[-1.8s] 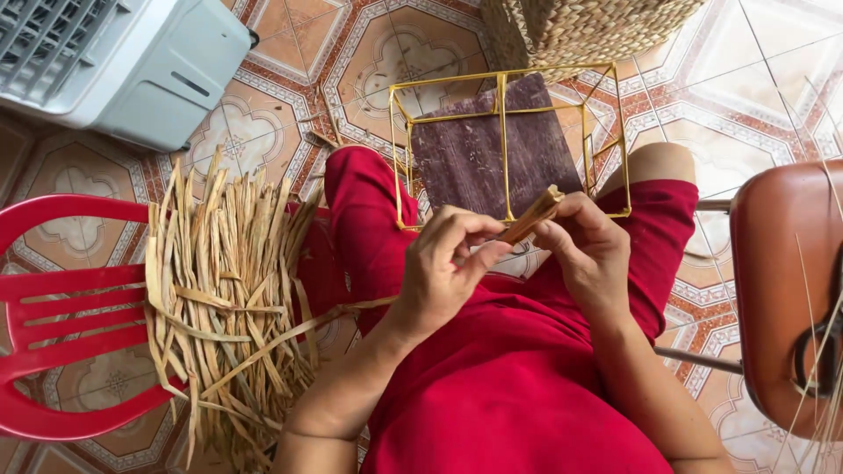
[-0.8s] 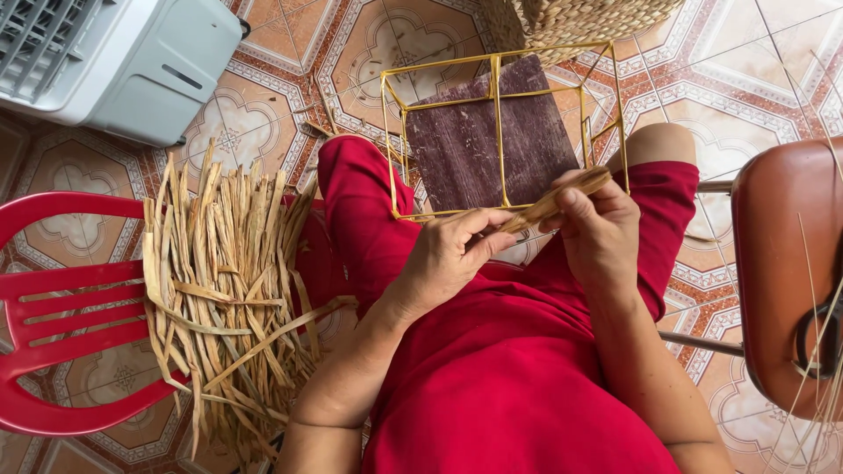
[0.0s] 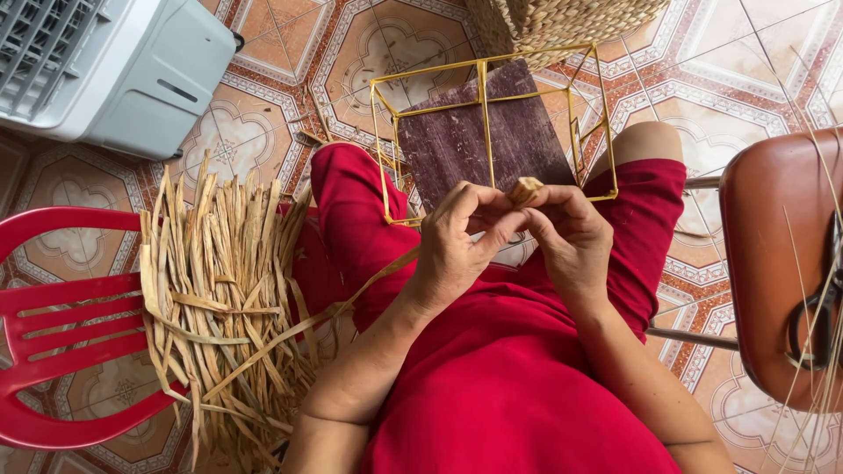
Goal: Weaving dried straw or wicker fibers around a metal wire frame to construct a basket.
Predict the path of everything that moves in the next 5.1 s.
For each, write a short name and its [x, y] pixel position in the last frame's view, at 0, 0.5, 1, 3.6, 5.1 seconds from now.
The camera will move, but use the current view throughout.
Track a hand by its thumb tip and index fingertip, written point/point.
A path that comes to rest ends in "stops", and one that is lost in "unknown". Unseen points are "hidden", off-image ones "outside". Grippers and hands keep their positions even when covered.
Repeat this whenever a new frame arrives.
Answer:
flat dried straw strip: [514, 205] [509, 203] [512, 204] [405, 209] [440, 236]
left hand: [519, 216]/[503, 202] [510, 217]/[496, 209] [506, 215]/[494, 212] [338, 178]/[343, 173] [385, 205]/[391, 198]
right hand: [527, 213]/[532, 197] [518, 214]/[521, 205] [514, 214]/[518, 205] outside [457, 247]/[461, 254]

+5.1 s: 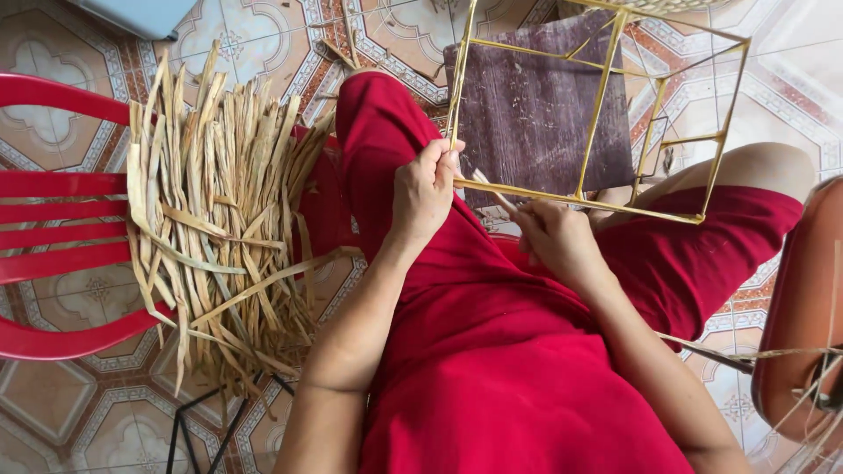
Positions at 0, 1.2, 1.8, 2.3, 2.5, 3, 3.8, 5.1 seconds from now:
yellow wire basket frame: [595, 105] [616, 96] [616, 96] [616, 96] [616, 96] [616, 96] [616, 96] [620, 83]
flat dried straw strip: [503, 200] [499, 206] [516, 197] [519, 216] [513, 223] [513, 225] [499, 209] [506, 176]
left hand: [453, 150]/[460, 144] [483, 219]/[488, 221] [536, 219]/[531, 204] [521, 205]/[522, 209] [485, 176]/[488, 182] [461, 160]/[477, 162] [420, 153]/[443, 146] [458, 142]/[462, 140]
right hand: [517, 216]/[517, 224] [523, 222]/[520, 232] [576, 261]/[557, 264] [558, 267]/[539, 288] [556, 277]/[537, 297] [570, 278]/[553, 299] [533, 235]/[526, 244] [521, 188]/[518, 182]

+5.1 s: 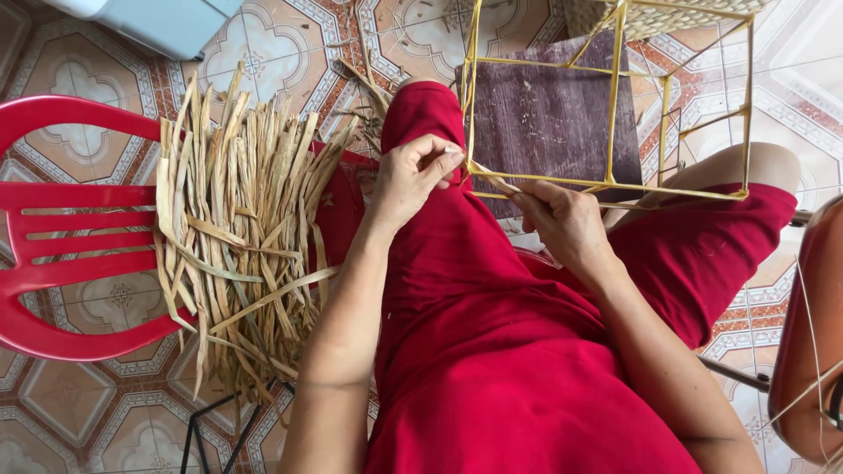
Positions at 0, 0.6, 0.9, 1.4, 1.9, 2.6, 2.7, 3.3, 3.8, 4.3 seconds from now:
yellow wire basket frame: [611, 95] [617, 97] [613, 97] [620, 93] [616, 97] [614, 93] [615, 92] [615, 94] [633, 90] [604, 104]
flat dried straw strip: [503, 186] [489, 206] [472, 227] [540, 84] [576, 123] [500, 210] [525, 184] [523, 62] [525, 51] [502, 17]
left hand: [456, 153]/[461, 151] [452, 190]/[463, 178] [477, 179]/[475, 171] [476, 187]/[485, 156] [490, 181]/[481, 175] [478, 176]/[487, 166] [483, 177]/[486, 170] [495, 152]/[491, 173] [495, 159]/[495, 162] [497, 145]/[495, 166]
right hand: [518, 196]/[515, 191] [500, 234]/[498, 220] [477, 262]/[477, 252] [589, 69]/[547, 77] [511, 218]/[514, 188] [517, 230]/[491, 228] [549, 191]/[522, 215] [622, 74]/[600, 81] [488, 105]/[495, 107] unknown

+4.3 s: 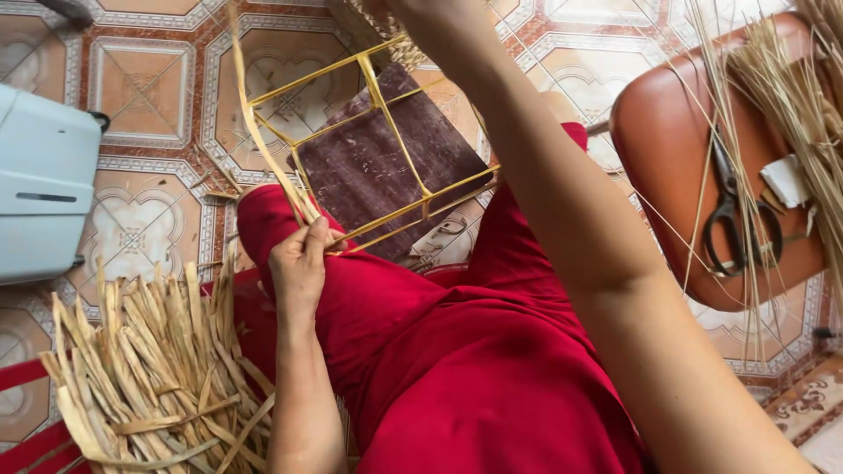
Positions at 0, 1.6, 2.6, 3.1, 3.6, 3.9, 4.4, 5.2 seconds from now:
yellow wire basket frame: [379, 142] [394, 126] [393, 128] [394, 125] [400, 127] [389, 129] stops
flat dried straw strip: [253, 126] [271, 133] [270, 138] [269, 138] [284, 166] [280, 184] [271, 182] [280, 179]
thin pale reed stick: hidden hidden [738, 99] [749, 117] [520, 148] [345, 172] [316, 211] [322, 208]
left hand: [322, 220]/[338, 234] [327, 216]/[341, 225] [328, 219]/[342, 227] [329, 221]/[340, 216] [329, 228]/[327, 230] [322, 229]/[321, 238] [315, 227]/[315, 229] [321, 231]/[265, 184]

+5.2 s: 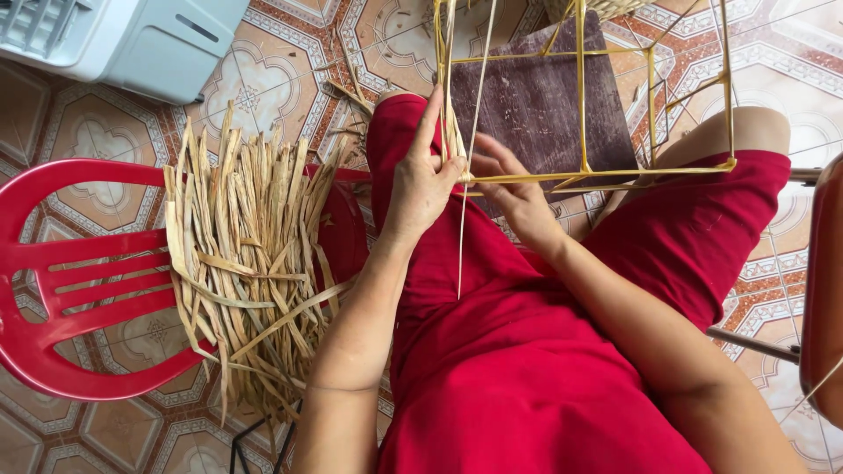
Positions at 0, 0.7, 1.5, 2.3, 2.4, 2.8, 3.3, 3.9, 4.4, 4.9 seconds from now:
flat dried straw strip: [448, 92] [462, 102] [507, 91] [509, 202] [535, 193] [521, 80] [513, 57] [513, 64] [506, 69] [496, 83]
thin pale reed stick: [472, 138] [455, 162] [453, 137] [452, 139] [446, 134] [463, 128] [467, 81] [469, 68] [472, 105] [473, 135]
thin pale reed stick: hidden hidden hidden hidden hidden hidden hidden outside outside [695, 209]
left hand: [459, 161]/[432, 92] [463, 187]/[467, 178] [472, 166]/[460, 171] [467, 155]/[460, 155] [464, 158]/[459, 149] [484, 170]/[487, 172] [494, 158]/[493, 170] [496, 157]/[495, 171] [492, 156]/[495, 160] [491, 151]/[490, 161]
right hand: [480, 186]/[473, 146] [481, 180]/[475, 172] [546, 180]/[524, 188] [532, 221]/[529, 238] [574, 212]/[555, 225] outside outside outside outside [616, 27]/[611, 29]

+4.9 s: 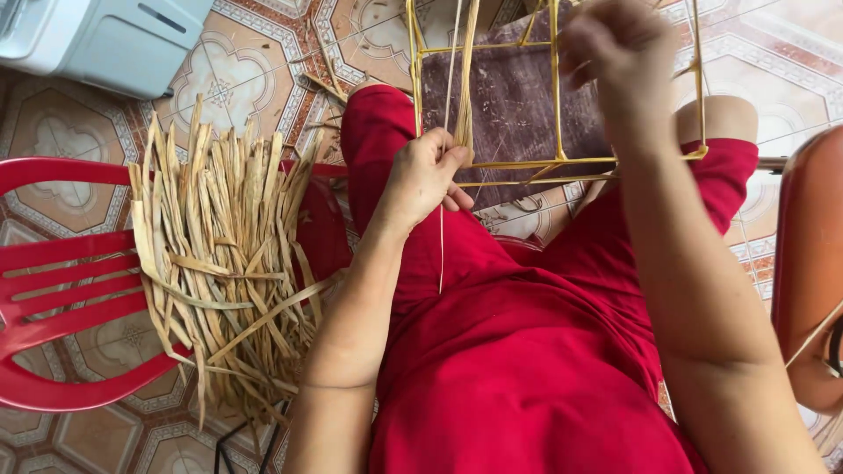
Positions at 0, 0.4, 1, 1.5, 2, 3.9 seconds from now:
flat dried straw strip: [466, 79] [456, 79] [450, 72] [465, 106] [506, 122] [513, 58]
thin pale reed stick: [445, 132] [441, 134] [441, 130] [440, 127] [442, 126] [444, 95]
thin pale reed stick: [666, 202] [470, 129] [465, 133] [461, 132] [456, 131] [467, 101]
left hand: [463, 148]/[463, 157] [456, 145]/[453, 154] [453, 146]/[458, 134] [458, 149]/[465, 157] [476, 159]/[466, 158] [489, 147]/[486, 154]
right hand: [581, 23]/[576, 25] [470, 131]/[477, 125] [474, 198]/[474, 161] [478, 169]/[475, 157] [588, 123]/[543, 136] unknown

